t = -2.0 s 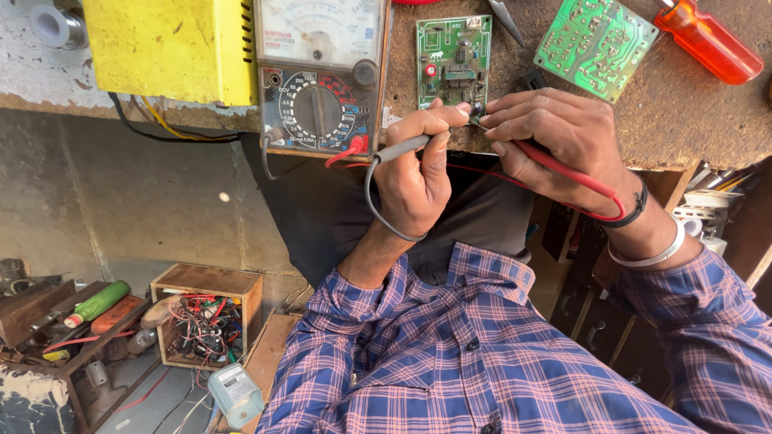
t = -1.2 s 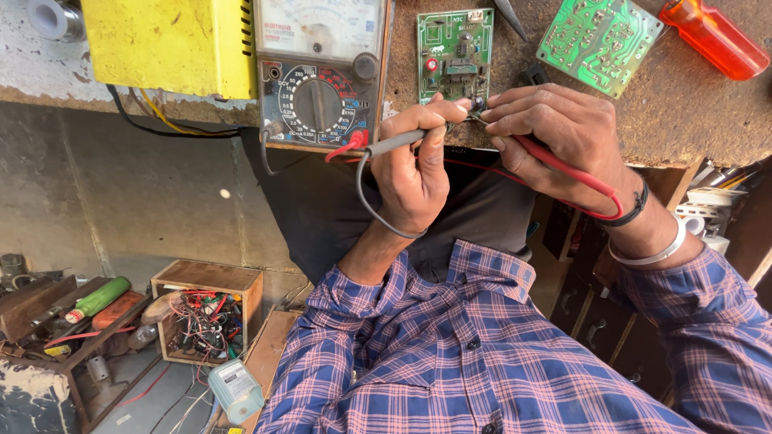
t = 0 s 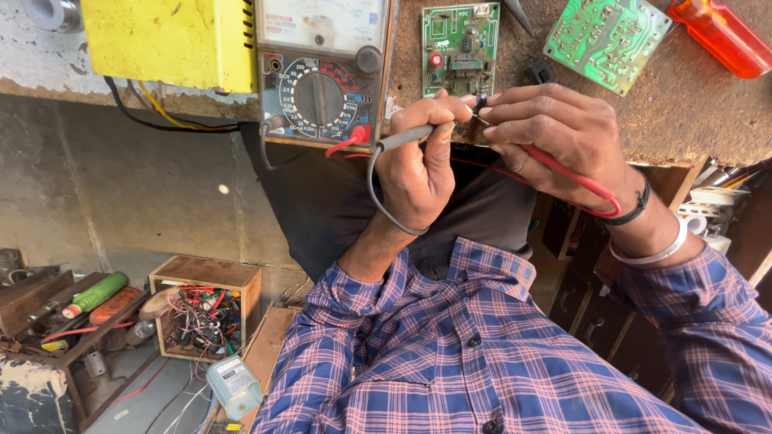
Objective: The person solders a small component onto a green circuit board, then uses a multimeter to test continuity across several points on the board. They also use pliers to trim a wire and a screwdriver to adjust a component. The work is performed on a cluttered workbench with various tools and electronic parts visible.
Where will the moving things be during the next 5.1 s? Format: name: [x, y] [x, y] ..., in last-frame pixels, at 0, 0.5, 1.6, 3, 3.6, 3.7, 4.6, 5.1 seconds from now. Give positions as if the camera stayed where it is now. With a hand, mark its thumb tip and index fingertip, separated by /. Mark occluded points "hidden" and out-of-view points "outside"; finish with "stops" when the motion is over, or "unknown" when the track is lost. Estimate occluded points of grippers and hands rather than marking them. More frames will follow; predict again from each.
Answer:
green circuit board with capacitors and ribbon cable: [460, 55] [460, 55] [459, 58] [462, 52] [461, 53] [462, 53] [478, 53] [479, 52]
red multimeter probe: [551, 162] [560, 162] [588, 140] [563, 130] [556, 130] [536, 142] [570, 146] [635, 106]
green circuit board with solder traces: [607, 39] [607, 39] [607, 39] [607, 39] [613, 23] [611, 22] [618, 19] [618, 19]
right hand: [491, 148]/[496, 133] [500, 138]/[509, 133] [540, 120]/[533, 103] [509, 110]/[514, 84] [500, 120]/[513, 82] [489, 125]/[508, 95] [519, 114]/[540, 90] unknown

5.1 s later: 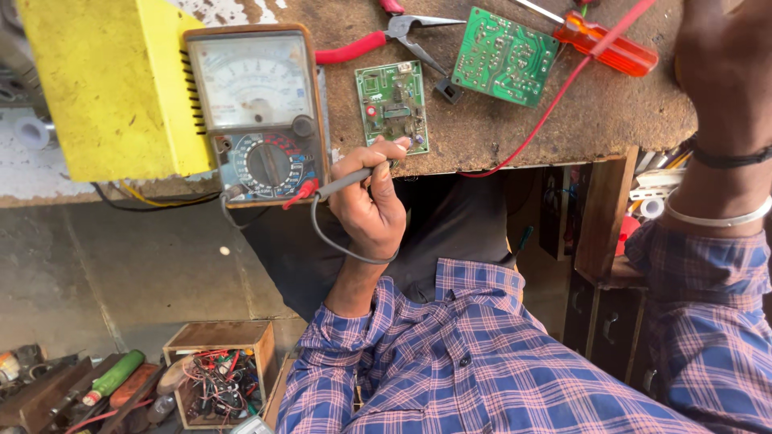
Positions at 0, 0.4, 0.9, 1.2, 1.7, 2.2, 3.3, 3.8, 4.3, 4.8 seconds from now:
green circuit board with capacitors and ribbon cable: [392, 108] [392, 114] [393, 112] [392, 115] [391, 114] [391, 114] [392, 112] [367, 128] [370, 148] [374, 142]
red multimeter probe: [517, 136] [552, 103] [605, 53] stops
grey multimeter probe: [356, 177] [362, 173] [364, 173] [363, 174] [390, 250] [412, 302] [412, 168] [404, 178] [397, 212] [406, 204]
red-handled wire cutters: hidden hidden hidden [571, 79] [454, 214] [469, 238] [441, 173] [441, 171] [444, 175] [468, 170]
orange-handled screwdriver: [607, 46] [598, 56] [584, 72] stops
left hand: [383, 161]/[380, 153] [387, 160]/[384, 153] [388, 160]/[387, 152] [387, 161]/[386, 154] [406, 231]/[416, 206] [456, 249]/[440, 226] [423, 150]/[358, 98] [418, 161]/[347, 118] [424, 168]/[362, 155] [414, 156]/[355, 120]

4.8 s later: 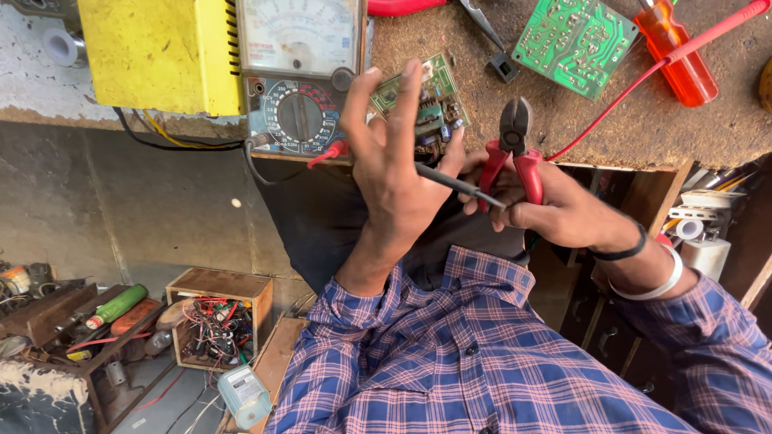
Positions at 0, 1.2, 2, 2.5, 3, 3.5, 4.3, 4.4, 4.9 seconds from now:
green circuit board with capacitors and ribbon cable: [422, 106] [458, 118] [445, 102] [452, 110] [458, 111] [456, 117] [470, 114] [466, 116] [457, 120]
grey multimeter probe: [444, 180] [448, 178] [421, 77] [438, 60] [444, 73] [455, 56] [466, 64] stops
red-handled wire cutters: [513, 154] [501, 164] [490, 179] [494, 175] [495, 176] [488, 181] stops
left hand: [459, 129]/[407, 77] [479, 138]/[461, 66] [421, 103]/[479, 87] [428, 92]/[485, 103] [445, 105]/[489, 101] [437, 100]/[486, 114] [461, 110]/[491, 120] [450, 109]/[489, 117] [439, 121]/[481, 120]
right hand: [511, 219]/[474, 170] [518, 223]/[486, 199] [508, 222]/[481, 195] [508, 220]/[477, 181] [505, 222]/[480, 187] [493, 224]/[489, 166] [491, 226]/[493, 158] stops

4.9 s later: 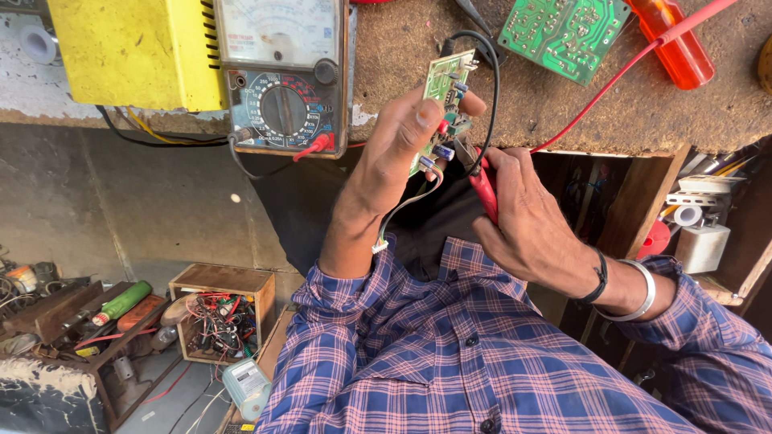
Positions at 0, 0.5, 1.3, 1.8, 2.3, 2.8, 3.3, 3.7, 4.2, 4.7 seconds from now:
green circuit board with capacitors and ribbon cable: [443, 111] [448, 115] [451, 118] [442, 117] [446, 121] [439, 122] [445, 124] [437, 119] [429, 118] [408, 122]
grey multimeter probe: [446, 49] [436, 80] [443, 78] [444, 51] [450, 54] [444, 49] [447, 55] [435, 45] [432, 44] [407, 47]
left hand: [423, 112]/[471, 111] [441, 120]/[474, 108] [444, 120]/[479, 108] [430, 116]/[469, 117] [434, 120]/[470, 122] [427, 121]/[462, 126] [433, 122]/[463, 126] [421, 120]/[457, 122] [408, 106]/[455, 129] [379, 110]/[442, 108]
right hand: [485, 216]/[487, 152] [484, 216]/[488, 152] [484, 219]/[489, 150] [494, 219]/[490, 166] [486, 225]/[483, 183] [482, 227]/[483, 188] [475, 220]/[484, 187] [462, 226]/[460, 184] [463, 234]/[464, 199] [467, 233]/[463, 181]

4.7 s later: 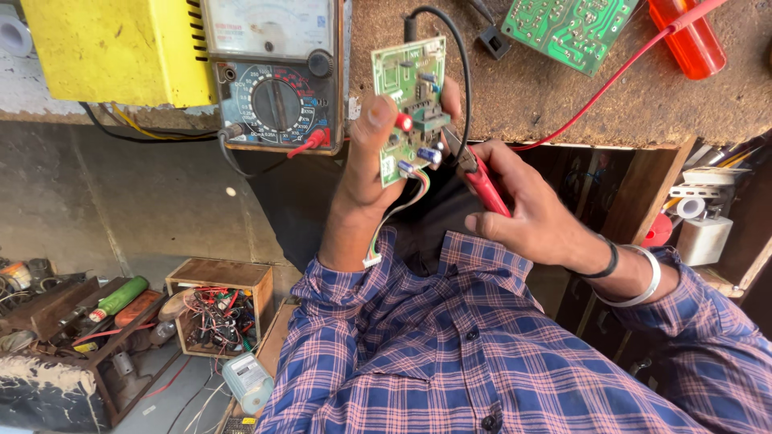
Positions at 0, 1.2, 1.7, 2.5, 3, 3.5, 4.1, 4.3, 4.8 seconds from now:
green circuit board with capacitors and ribbon cable: [411, 111] [411, 89] [445, 97] [468, 91] [470, 88] [487, 137] [480, 92] [481, 94] [461, 58]
grey multimeter probe: [410, 30] [412, 7] [442, 16] [460, 19] [435, 21] [388, 116] [350, 244] [417, 190] [407, 168]
red-handled wire cutters: [474, 174] [754, 34] [754, 40] stops
left hand: [380, 98]/[446, 96] [366, 71]/[447, 76] [421, 97]/[478, 94] [420, 81]/[449, 113] [424, 85]/[451, 68] [413, 118]/[379, 94] [385, 203]/[373, 182] [438, 209]/[421, 176] [416, 181]/[403, 150]
right hand: [471, 226]/[467, 173] [733, 50]/[722, 57] [489, 140]/[471, 108] [489, 155]/[509, 133] [502, 143]/[518, 138] [554, 140]/[558, 148] [546, 101]/[545, 115] [547, 96]/[546, 102] [533, 110]/[539, 82]

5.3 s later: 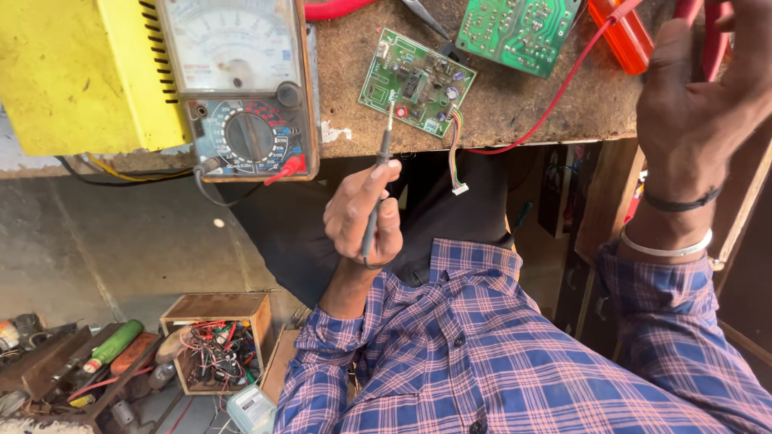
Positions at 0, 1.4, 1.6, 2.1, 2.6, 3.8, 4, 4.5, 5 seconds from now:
green circuit board with capacitors and ribbon cable: [417, 83] [417, 83] [417, 83] [403, 96] [398, 108] stops
red multimeter probe: [627, 7] [549, 132] [523, 137] [489, 148] [515, 169] [505, 169] [504, 168] [504, 170] [499, 172]
grey multimeter probe: [379, 187] [399, 167] [393, 164] [365, 152] [377, 138] [392, 147] [393, 146] [392, 139] [394, 134]
left hand: [393, 197]/[379, 166] [426, 156]/[404, 133] [417, 157]/[393, 138] [385, 142]/[373, 112] [407, 126]/[401, 104] [422, 134]/[412, 118] stops
right hand: [691, 43]/[694, 5] [522, 121]/[534, 91] [496, 138]/[498, 102] [458, 161]/[470, 120] [490, 176]/[462, 138] [470, 157]/[479, 140] stops

